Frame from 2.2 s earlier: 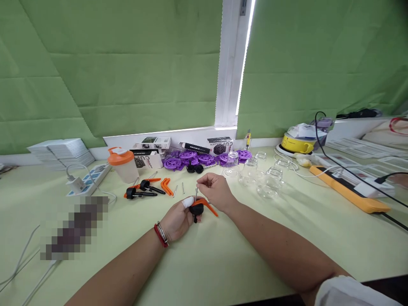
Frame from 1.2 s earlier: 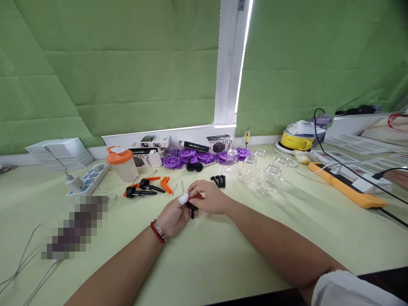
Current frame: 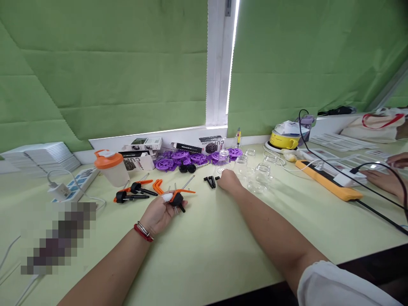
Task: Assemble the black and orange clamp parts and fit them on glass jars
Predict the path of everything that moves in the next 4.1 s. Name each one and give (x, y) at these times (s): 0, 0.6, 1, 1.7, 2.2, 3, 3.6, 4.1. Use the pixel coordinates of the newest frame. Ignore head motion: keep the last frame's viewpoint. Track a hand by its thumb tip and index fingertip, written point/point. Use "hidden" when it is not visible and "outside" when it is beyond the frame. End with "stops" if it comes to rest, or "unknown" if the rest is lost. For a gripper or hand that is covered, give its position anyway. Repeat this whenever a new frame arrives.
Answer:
black and orange clamp body: (177, 198) (169, 191) (167, 189) (168, 188) (169, 188) stops
long metal bolt: (188, 182) (179, 176) hidden hidden hidden hidden hidden hidden
black plastic lever: (217, 178) (202, 183) (184, 203) (181, 203) stops
left hand: (175, 196)/(176, 192) (163, 188)/(168, 187) (162, 186)/(166, 185) (163, 186)/(168, 186) (162, 187)/(167, 182) (173, 194)/(169, 174) (174, 195)/(170, 177) (173, 195)/(169, 178)
right hand: (220, 183)/(221, 180) (201, 184)/(201, 184) (185, 209)/(187, 205) (182, 210)/(185, 205) (181, 213)/(184, 204) (180, 207)/(184, 202) stops

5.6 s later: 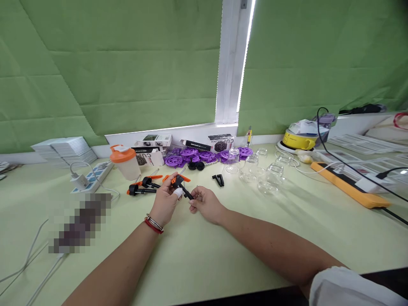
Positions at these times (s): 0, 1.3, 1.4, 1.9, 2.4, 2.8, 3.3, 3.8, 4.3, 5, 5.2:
black and orange clamp body: (178, 180) (178, 180) (178, 181) (179, 186) (176, 188) (175, 189) (175, 189) (177, 189) (179, 182) (181, 177) (182, 177)
long metal bolt: hidden (180, 163) (179, 164) (176, 167) (173, 168) (173, 169) (175, 170) (179, 171) (185, 171) hidden hidden
black plastic lever: (188, 195) (195, 190) (196, 190) (198, 189) (195, 191) (195, 193) (194, 195) (191, 198) (189, 195) (193, 199) (193, 200)
left hand: (183, 192)/(179, 173) (178, 183)/(174, 172) (178, 184)/(177, 173) (187, 190)/(184, 183) (188, 194)/(181, 185) (184, 195)/(180, 185) (185, 197)/(180, 186) (184, 198)/(179, 182) (181, 185)/(181, 178) (200, 216)/(184, 171) (200, 212)/(187, 171)
right hand: (190, 202)/(193, 197) (198, 194)/(196, 192) (200, 192)/(198, 191) (201, 192)/(198, 191) (200, 193)/(195, 193) (199, 196)/(194, 195) (198, 198)/(192, 197) (196, 203)/(185, 193) (191, 202)/(183, 189) stops

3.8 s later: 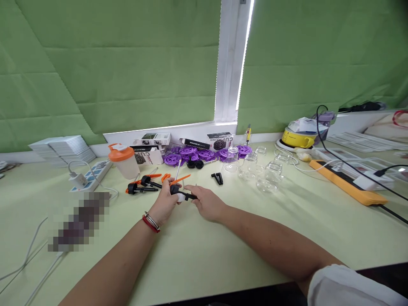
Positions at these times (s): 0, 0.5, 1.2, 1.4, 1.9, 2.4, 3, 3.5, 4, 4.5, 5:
black and orange clamp body: (175, 187) (177, 181) (180, 175) (180, 175) (179, 177) (180, 178) (190, 183) stops
black plastic lever: (190, 196) (188, 193) (192, 197) (192, 198) (190, 199) (190, 201) (194, 209) stops
left hand: (183, 197)/(177, 180) (179, 183)/(179, 176) (199, 214)/(182, 169) (199, 210)/(185, 169) (199, 210)/(189, 173) (196, 208)/(190, 176) (198, 216)/(200, 182) (198, 217)/(200, 182) (198, 214)/(200, 186) stops
right hand: (195, 201)/(183, 191) (190, 200)/(181, 187) (188, 198)/(182, 186) (188, 198)/(183, 188) (189, 200)/(180, 190) (188, 202)/(179, 190) (190, 190)/(192, 192) (190, 191)/(190, 193) (192, 191)/(194, 195) stops

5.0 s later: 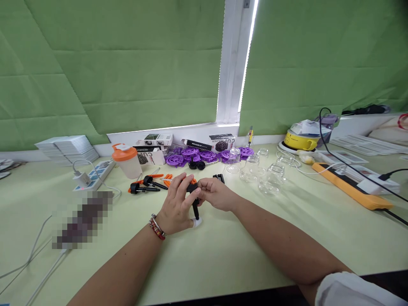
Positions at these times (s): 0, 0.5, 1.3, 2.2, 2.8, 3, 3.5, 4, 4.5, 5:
black and orange clamp body: (192, 186) (191, 186) hidden (188, 212) stops
black plastic lever: (196, 209) (195, 210) hidden (186, 205) stops
small metal screw: hidden hidden hidden hidden hidden (201, 190) (200, 189) (193, 197) (192, 199) (191, 201)
right hand: (193, 192)/(199, 196) (193, 195)/(197, 197) (205, 181)/(205, 179) (204, 192)/(202, 190) (204, 194)/(205, 196) (205, 192)/(202, 194) (198, 190)/(201, 192) (195, 198)/(195, 198) (196, 199)/(193, 197) (193, 204)/(193, 199)

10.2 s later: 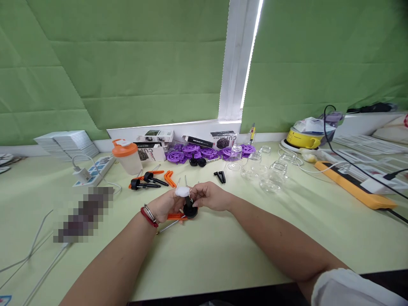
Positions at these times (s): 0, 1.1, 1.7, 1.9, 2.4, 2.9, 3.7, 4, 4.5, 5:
black and orange clamp body: (190, 211) (190, 211) (190, 211) (190, 211) (189, 209) (186, 179) (180, 179) (153, 170) (149, 175) (149, 173)
black plastic lever: (188, 201) (187, 202) (187, 201) (187, 201) (187, 198) (187, 193) (189, 189) (168, 178) (163, 182) (165, 182)
left hand: (191, 192)/(197, 196) (191, 191)/(194, 198) (190, 191)/(193, 198) (190, 192)/(194, 199) (188, 185)/(198, 195) (193, 202)/(188, 174) (179, 184)/(185, 174) (152, 174)/(154, 165) (151, 175)/(151, 169) (155, 177)/(151, 169)
right hand: (194, 207)/(193, 201) (194, 206)/(192, 201) (194, 206)/(192, 201) (194, 206)/(192, 201) (192, 203)/(190, 196) (192, 181)/(187, 199) (192, 196)/(193, 190) (194, 198)/(194, 193) (196, 200)/(200, 201) (196, 203)/(199, 201)

